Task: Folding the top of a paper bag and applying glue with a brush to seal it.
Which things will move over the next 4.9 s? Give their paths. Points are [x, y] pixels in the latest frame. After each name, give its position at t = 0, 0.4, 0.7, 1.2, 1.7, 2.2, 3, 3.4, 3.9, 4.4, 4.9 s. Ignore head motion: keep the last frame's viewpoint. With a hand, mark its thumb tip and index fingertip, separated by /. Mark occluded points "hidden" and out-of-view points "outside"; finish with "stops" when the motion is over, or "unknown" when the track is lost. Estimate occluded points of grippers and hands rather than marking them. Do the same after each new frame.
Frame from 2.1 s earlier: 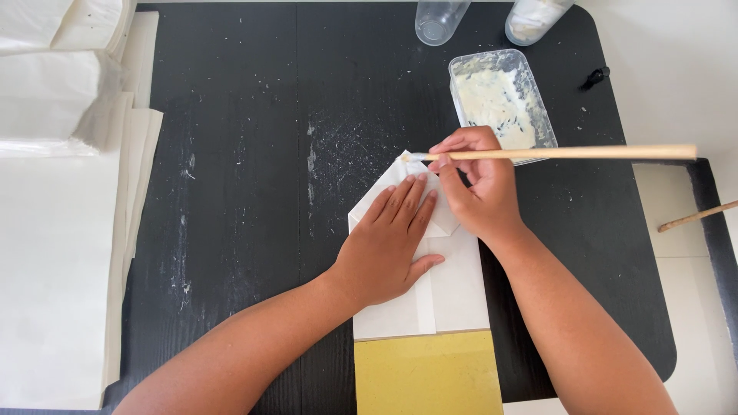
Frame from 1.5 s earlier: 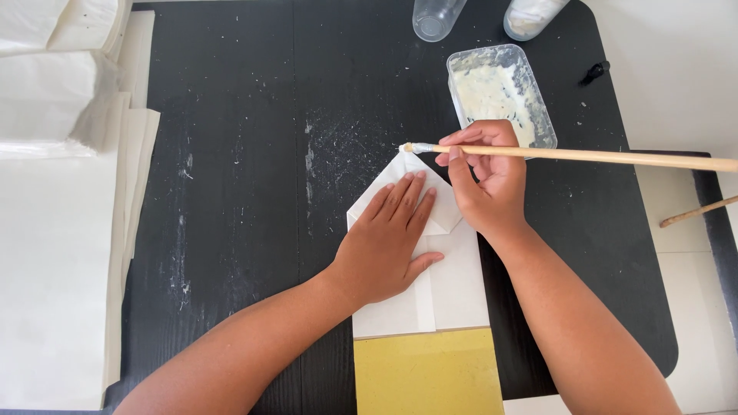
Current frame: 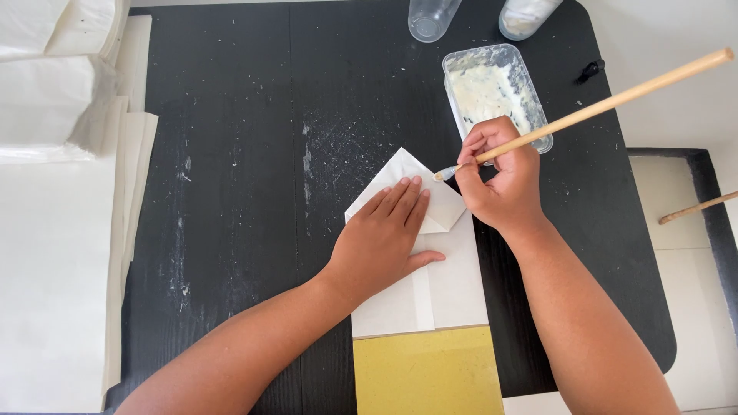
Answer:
long wooden glue brush: [583, 114] [524, 117] [511, 122] [522, 131] [530, 137] [529, 149] [546, 154] [557, 161] [568, 165] [546, 173] [536, 180]
right hand: [466, 155]/[470, 148] [430, 151]/[447, 148] [424, 153]/[440, 150] [429, 158]/[447, 151] [431, 159]/[448, 154] [429, 162]/[443, 161] [446, 155]/[460, 151] [454, 155]/[464, 157] [466, 159]/[471, 166] [440, 170]/[442, 166] [438, 161]/[442, 164]

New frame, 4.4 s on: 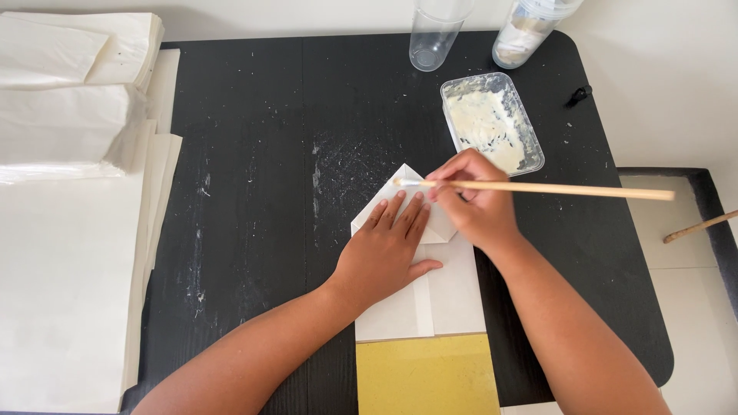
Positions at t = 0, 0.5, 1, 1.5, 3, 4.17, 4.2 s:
long wooden glue brush: [534, 188] [525, 194] [535, 204] [534, 208] [516, 176] [569, 168] [561, 172]
right hand: [438, 186]/[439, 182] [436, 177]/[440, 179] [448, 189]/[450, 190] [444, 190]/[449, 188] [421, 184]/[439, 181] [459, 165]/[467, 159] [455, 165]/[463, 159]

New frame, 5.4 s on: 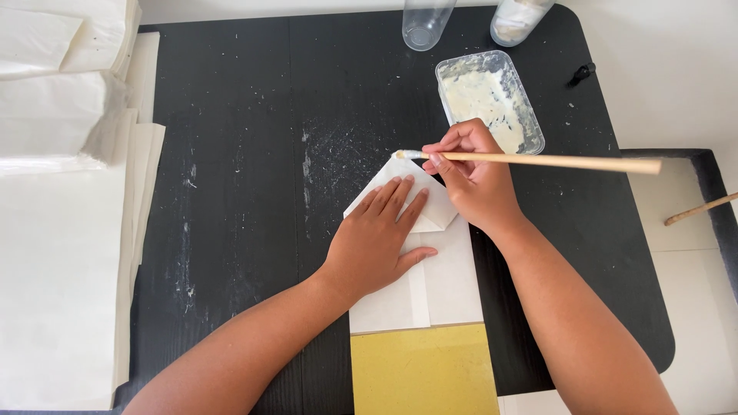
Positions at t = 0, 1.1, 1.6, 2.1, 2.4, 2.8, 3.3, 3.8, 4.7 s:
long wooden glue brush: [527, 160] [521, 123] [495, 99] [497, 116] stops
white paper bag: [411, 249] [393, 234] [393, 235] [393, 233] [392, 236] [391, 230] [374, 223] [372, 227] [366, 245]
yellow cardboard template: [420, 352] [420, 352] [420, 352] [420, 352] [420, 352] [420, 352] [362, 348] [367, 347] [373, 363]
left hand: [439, 252]/[424, 194] [419, 235]/[405, 177] [418, 234]/[406, 178] [420, 234]/[400, 173] [398, 204]/[374, 152] [384, 201]/[337, 130] [367, 197]/[337, 116] [365, 191]/[353, 146] [355, 189]/[362, 163]
right hand: [433, 155]/[446, 148] [532, 104]/[520, 84] [467, 108]/[477, 75] [448, 133]/[484, 87] [414, 146]/[435, 117] [391, 188]/[421, 164] [387, 170]/[423, 136] [368, 184]/[400, 131] [355, 206]/[375, 144]

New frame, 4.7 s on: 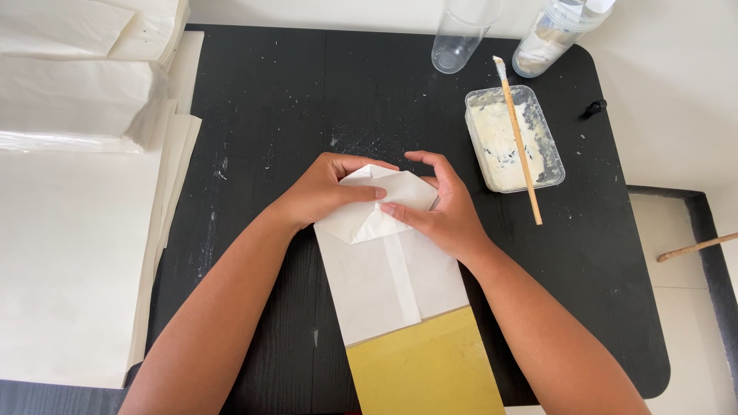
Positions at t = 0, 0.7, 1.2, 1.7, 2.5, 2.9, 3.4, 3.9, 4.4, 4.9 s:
white paper bag: [390, 247] [396, 239] [398, 240] [400, 243] [397, 236] [397, 237] [396, 234] [399, 223] stops
yellow cardboard template: [415, 346] [408, 332] [409, 332] [410, 336] [402, 328] [402, 328] [400, 325] [392, 314] [389, 304] [388, 306]
left hand: [387, 193]/[393, 170] [393, 183]/[398, 174] [397, 200]/[393, 154] [398, 205]/[400, 155] [398, 195]/[385, 152] [375, 172]/[372, 137] [397, 191]/[385, 135] [427, 213]/[421, 166] [408, 198]/[405, 169] [421, 208]/[414, 176]
right hand: [384, 209]/[406, 154] [401, 195]/[418, 150] [406, 182]/[417, 146] [414, 177]/[414, 166] [406, 176]/[420, 171] [404, 180]/[421, 169] [406, 176]/[423, 166] [418, 167]/[434, 158] [436, 158]/[444, 151] [428, 161]/[439, 154]

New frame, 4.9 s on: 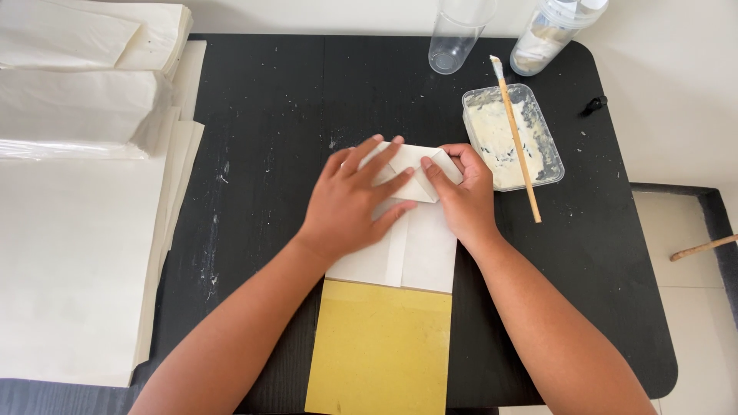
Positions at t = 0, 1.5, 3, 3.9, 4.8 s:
white paper bag: [395, 218] [395, 218] [379, 201] stops
yellow cardboard template: [386, 304] [387, 305] [381, 288] [383, 294] [379, 294]
left hand: [416, 206]/[409, 175] [403, 198]/[410, 179] [372, 167]/[351, 121] [377, 168]/[358, 155] [339, 135]/[349, 154]
right hand: [424, 159]/[435, 153] [416, 165]/[433, 151] [381, 164]/[415, 162] [406, 153]/[424, 178] [382, 190]/[389, 154]

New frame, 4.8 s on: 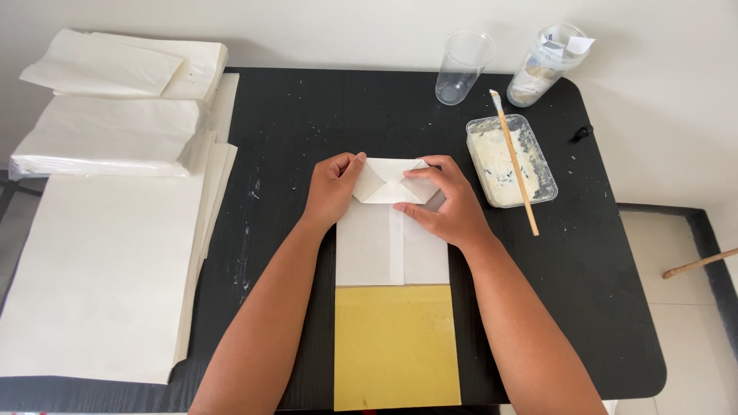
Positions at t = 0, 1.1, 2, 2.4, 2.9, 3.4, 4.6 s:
white paper bag: [393, 221] [405, 228] [408, 207] [464, 187] [620, 135] [411, 162] [305, 88]
yellow cardboard template: [394, 300] [381, 317] [327, 244] [349, 230] [353, 248] [365, 271] [358, 253]
left hand: [359, 158]/[366, 174] [401, 200]/[389, 192] [322, 185]/[312, 196] [322, 179]/[315, 190] [336, 199]/[326, 205] [402, 220]/[426, 203] [354, 132]/[352, 97]
right hand: [398, 206]/[405, 175] [437, 167]/[453, 158] [486, 184]/[480, 199] [547, 162]/[537, 175] [711, 168]/[710, 143] [487, 197]/[479, 169] [393, 241]/[388, 216]

